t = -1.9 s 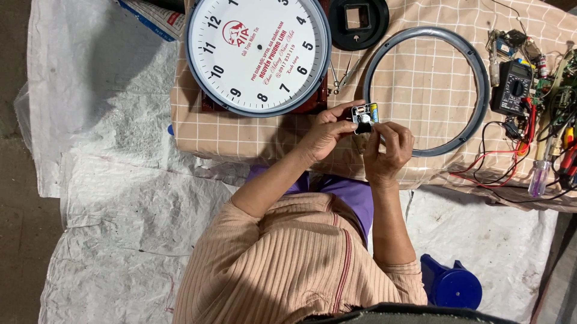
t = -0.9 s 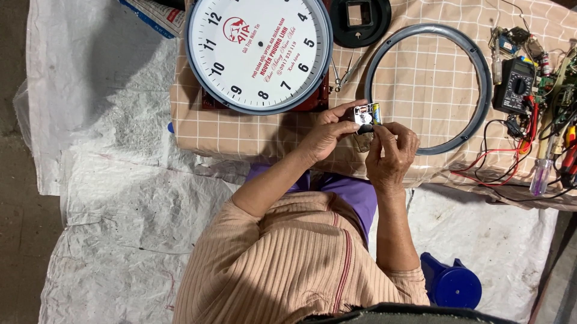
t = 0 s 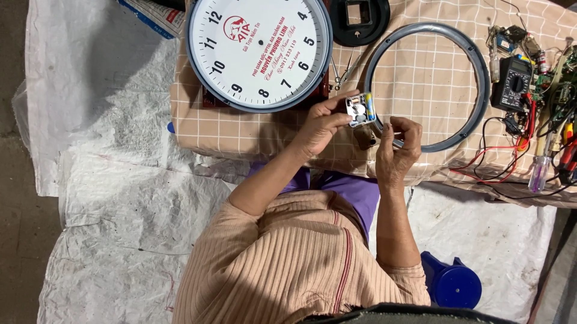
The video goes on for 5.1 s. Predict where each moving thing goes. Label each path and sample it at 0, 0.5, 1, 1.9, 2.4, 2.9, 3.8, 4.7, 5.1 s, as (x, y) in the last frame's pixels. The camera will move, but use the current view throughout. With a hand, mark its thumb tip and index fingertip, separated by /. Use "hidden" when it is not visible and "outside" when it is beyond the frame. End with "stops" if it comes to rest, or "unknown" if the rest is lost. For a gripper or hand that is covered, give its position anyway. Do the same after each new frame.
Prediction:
small black clock movement with battery: (361, 109) (343, 93) (352, 100) (370, 119) (349, 101) (334, 96) (352, 106) (381, 110) (379, 104)
clear plastic movement cover: (364, 139) (364, 139) (364, 139) (364, 139) (364, 139) (364, 139) (415, 118) (402, 117) (402, 117)
left hand: (355, 119)/(357, 91) (336, 103)/(335, 74) (346, 110)/(345, 80) (358, 135)/(365, 106) (341, 113)/(341, 85) (327, 108)/(325, 80) (343, 117)/(344, 90) (371, 116)/(376, 95) (370, 110)/(373, 89)
right hand: (387, 122)/(391, 120) (338, 118)/(342, 114) (361, 121)/(363, 115) (366, 127)/(368, 121) (379, 143)/(383, 134) (360, 151)/(372, 135) (416, 127)/(422, 115) (420, 139)/(425, 131) (457, 149)/(458, 145)

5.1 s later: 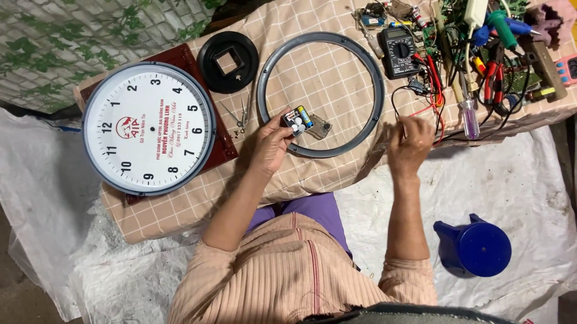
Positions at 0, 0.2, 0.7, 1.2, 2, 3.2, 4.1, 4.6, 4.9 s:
small black clock movement with battery: (298, 121) (298, 121) (302, 126) (307, 131) (305, 143) (307, 146) (305, 149) stops
left hand: (292, 131)/(288, 109) (290, 132)/(286, 111) (294, 138)/(294, 114) (299, 144)/(299, 118) (301, 154)/(297, 127) (304, 158)/(299, 131) (303, 161)/(298, 134) (300, 159)/(298, 134) (299, 155)/(298, 134)
right hand: (399, 125)/(397, 121) (419, 99)/(419, 94) (415, 85)/(422, 78) (375, 105)/(379, 102) (310, 142)/(309, 134) (309, 151)/(311, 148) (306, 158)/(306, 150) (303, 160)/(303, 151) (300, 160)/(302, 150)

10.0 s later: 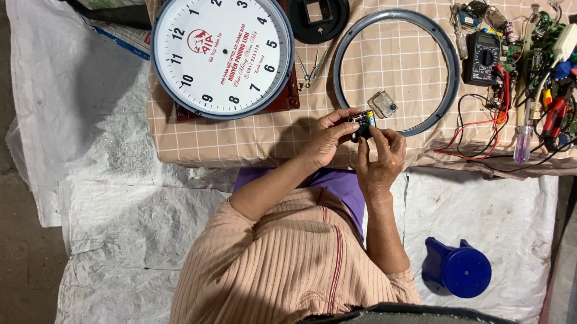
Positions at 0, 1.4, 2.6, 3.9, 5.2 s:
right hand: (361, 137)/(369, 127) (363, 138)/(364, 128) (370, 128)/(376, 125) (359, 134)/(367, 120) (357, 131)/(366, 123)

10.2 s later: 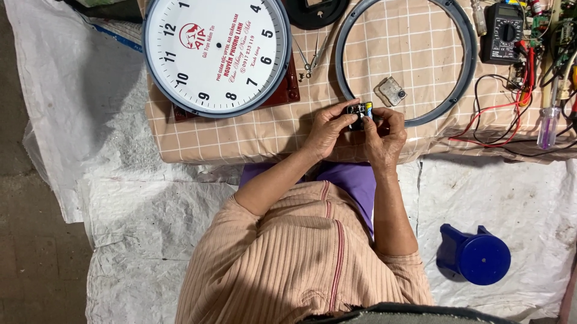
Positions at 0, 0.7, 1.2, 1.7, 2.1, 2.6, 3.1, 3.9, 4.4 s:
left hand: (359, 117)/(357, 100) (356, 110)/(355, 98) (347, 103)/(354, 97) (348, 104)/(353, 97) (349, 107)/(354, 98) stops
right hand: (365, 116)/(375, 111) (363, 118)/(365, 110) (358, 119)/(362, 112) (354, 118)/(363, 112) (355, 120)/(361, 113) (363, 117)/(368, 114) (353, 120)/(363, 112) (361, 122)/(365, 112) (365, 118)/(369, 113)

